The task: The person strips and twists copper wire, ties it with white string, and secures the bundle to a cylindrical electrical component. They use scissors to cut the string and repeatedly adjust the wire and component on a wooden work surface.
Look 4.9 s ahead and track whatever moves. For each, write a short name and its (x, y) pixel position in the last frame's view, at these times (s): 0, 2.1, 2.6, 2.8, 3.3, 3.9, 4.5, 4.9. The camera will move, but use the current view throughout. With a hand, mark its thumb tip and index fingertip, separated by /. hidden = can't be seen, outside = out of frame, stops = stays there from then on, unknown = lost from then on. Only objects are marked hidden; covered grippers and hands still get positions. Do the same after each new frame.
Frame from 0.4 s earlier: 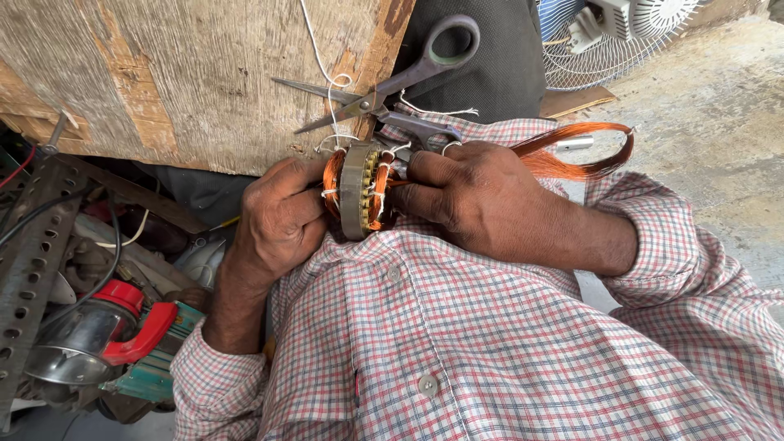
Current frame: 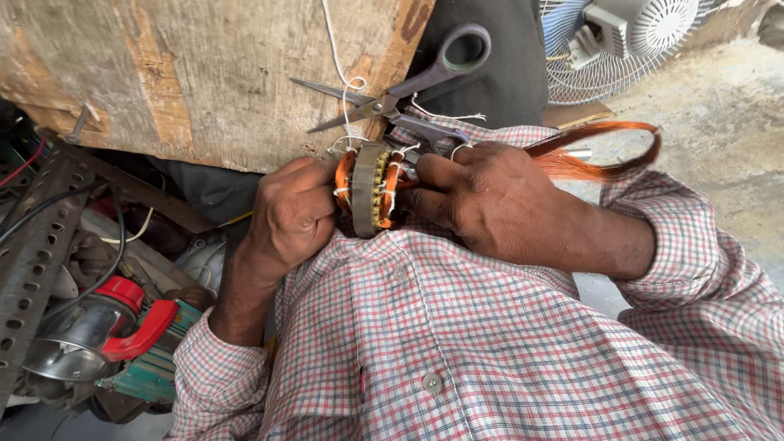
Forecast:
motor stator with copper wire coils: (369, 191) (382, 118) (381, 112) (380, 109) (379, 100) (407, 45) (386, 59) (365, 95)
right hand: (423, 224)/(403, 196) (407, 133)/(386, 128) (392, 112)/(367, 104) unknown

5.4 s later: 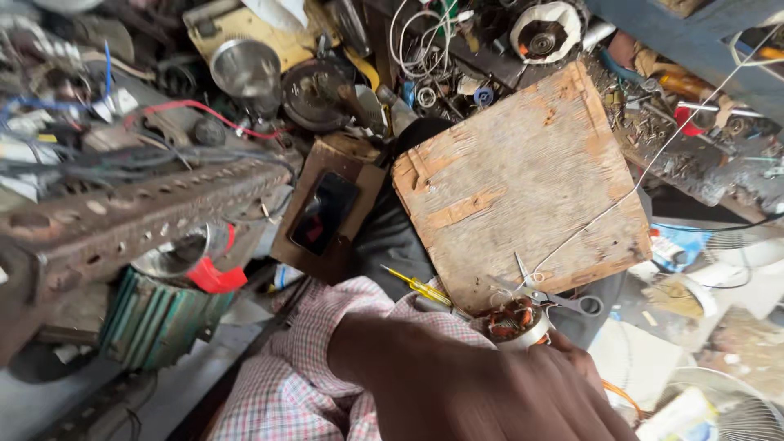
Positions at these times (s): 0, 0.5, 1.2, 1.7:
motor stator with copper wire coils: (517, 326) (515, 353) (544, 323) (591, 213)
left hand: outside (494, 380)/(556, 322) (517, 360)/(574, 284) (570, 258)/(627, 174)
right hand: (525, 360)/(512, 344) (509, 386)/(505, 370) (555, 374)/(547, 349) (604, 258)/(592, 241)

